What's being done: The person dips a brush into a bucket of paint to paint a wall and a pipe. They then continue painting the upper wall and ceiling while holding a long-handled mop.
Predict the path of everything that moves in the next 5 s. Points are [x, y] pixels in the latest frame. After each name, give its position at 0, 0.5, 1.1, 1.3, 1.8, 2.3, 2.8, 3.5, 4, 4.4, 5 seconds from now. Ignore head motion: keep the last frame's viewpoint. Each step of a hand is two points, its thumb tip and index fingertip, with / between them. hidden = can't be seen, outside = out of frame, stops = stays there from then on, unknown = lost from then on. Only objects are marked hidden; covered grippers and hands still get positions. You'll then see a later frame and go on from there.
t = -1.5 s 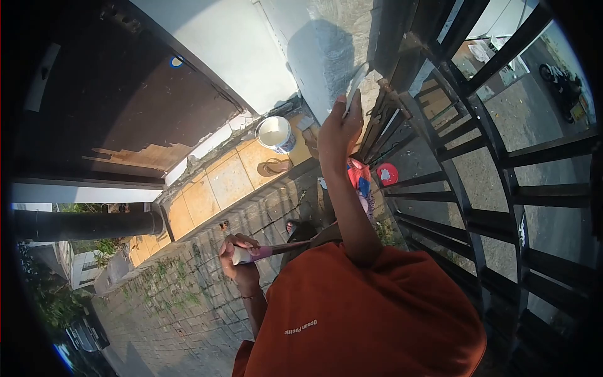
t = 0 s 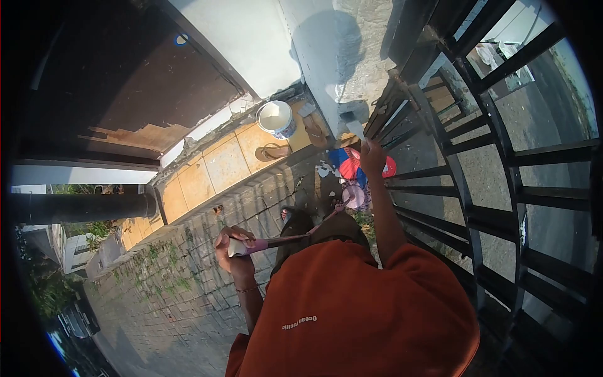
white-handled paintbrush: [355, 127] [381, 90] [371, 125] [382, 94] [384, 86] [383, 100] [397, 90] [391, 85] [375, 111] [378, 100] [373, 100]
right hand: [364, 142]/[366, 137] [392, 116]/[395, 108] [378, 139]/[381, 134] [394, 114]/[397, 108] [389, 108]/[393, 102] [393, 118]/[395, 113] [395, 112]/[399, 108] [389, 107]/[390, 104] [374, 128]/[375, 127] [374, 115]/[377, 113] [370, 112]/[367, 113]

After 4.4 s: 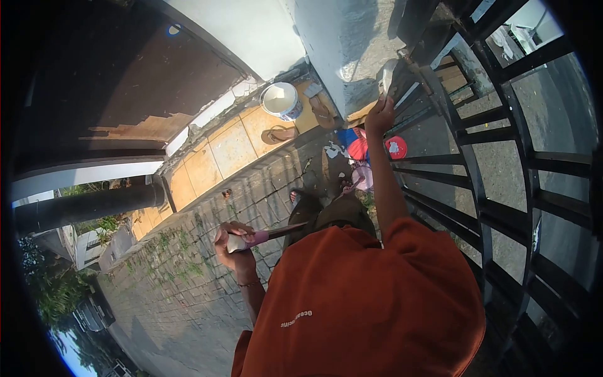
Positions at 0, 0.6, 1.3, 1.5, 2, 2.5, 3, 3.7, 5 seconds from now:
white-handled paintbrush: [386, 81] [382, 81] [371, 109] [372, 97] [366, 97] [361, 94] [352, 113] [288, 105] [293, 90]
long-handled pink mop: [307, 224] [309, 222] [298, 228] [299, 228] [301, 229] [308, 225] [295, 222] [228, 153] [275, 181]
right hand: [383, 97]/[386, 95] [378, 94]/[376, 95] [368, 119]/[369, 124] [375, 108]/[378, 111] [368, 115]/[374, 110] [365, 110]/[368, 109] [359, 125]/[362, 124] [291, 112]/[296, 109] [285, 102]/[288, 102]

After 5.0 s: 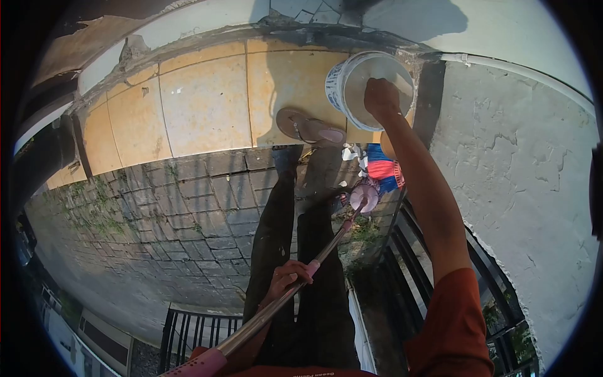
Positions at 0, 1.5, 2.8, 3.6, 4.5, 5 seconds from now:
white-handled paintbrush: [399, 85] hidden hidden hidden [374, 91] [382, 78]
right hand: [370, 92]/[371, 90] [361, 96]/[364, 92] [373, 108]/[371, 104] [365, 96]/[368, 97] [389, 117]/[393, 106] [389, 99]/[395, 88]

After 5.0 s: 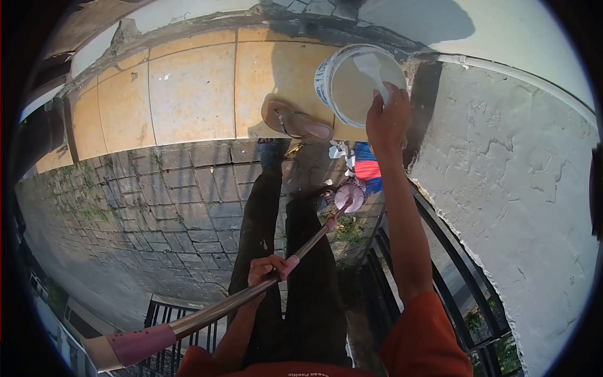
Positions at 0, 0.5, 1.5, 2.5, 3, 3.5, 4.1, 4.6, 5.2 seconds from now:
white-handled paintbrush: [373, 72] [369, 72] [350, 82] [359, 83] [393, 82] [392, 79] [391, 80] [398, 95] [361, 70]
right hand: [379, 94]/[386, 83] [371, 97]/[381, 88] [362, 97]/[358, 105] [363, 99]/[365, 105] [392, 102]/[398, 92] [389, 101]/[399, 91] [386, 95]/[393, 89] [388, 109]/[385, 98] [360, 88]/[360, 80]

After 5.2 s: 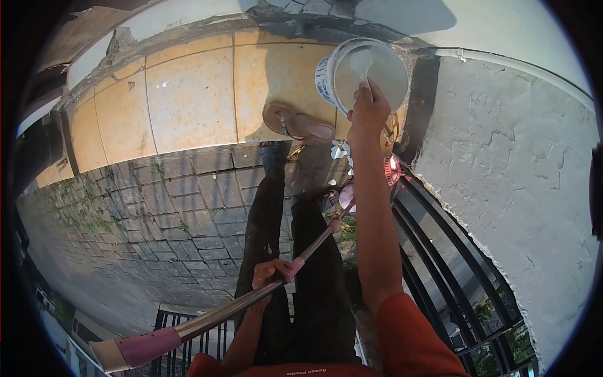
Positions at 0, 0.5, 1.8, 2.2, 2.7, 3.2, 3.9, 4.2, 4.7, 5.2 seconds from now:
white-handled paintbrush: [362, 68] [410, 122] [464, 349] [492, 334] [463, 294] [511, 288] [514, 293] [485, 265] [495, 302] [502, 325]
long-handled pink mop: [297, 265] [309, 274] outside outside outside [432, 374] [419, 363] [416, 361] [422, 366] [432, 375]
left hand: [271, 270]/[288, 277] [280, 276]/[297, 287] outside outside outside outside outside outside outside outside
right hand: [362, 86]/[361, 78] [420, 160]/[408, 146] [442, 363]/[451, 348] [475, 345]/[478, 335] [448, 308]/[450, 296] [494, 298]/[498, 289] [495, 300]/[501, 294] [470, 277]/[473, 268] [482, 311]/[485, 305] [483, 333]/[490, 329]

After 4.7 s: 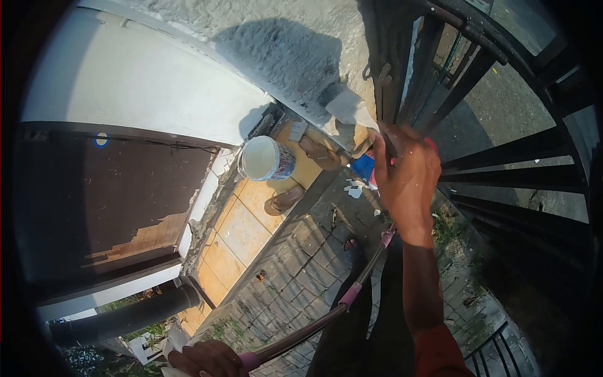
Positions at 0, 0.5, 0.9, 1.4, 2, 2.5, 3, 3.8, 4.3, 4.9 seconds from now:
white-handled paintbrush: [356, 112] [363, 95] [362, 137] [365, 101] [365, 92] [382, 114] [368, 135] [370, 146] [347, 150] [374, 125]
long-handled pink mop: [351, 295] [359, 306] [364, 291] [362, 290] [352, 289] [352, 286] [348, 284] [353, 281] [350, 284] [346, 283]
left hand: outside outside/[200, 369] [188, 369]/[200, 362] [185, 372]/[196, 363] [182, 374]/[191, 362] outside/[199, 366] outside/[200, 365] outside/[212, 369] [200, 373]/[207, 369] outside/[205, 369]
right hand: [382, 137]/[386, 128] [398, 144]/[399, 122] [380, 152]/[381, 146] [393, 130]/[394, 121] [380, 120]/[381, 116] [394, 142]/[395, 138] [374, 179]/[376, 159] [371, 184]/[379, 156] [366, 184]/[364, 157] [386, 149]/[386, 135]

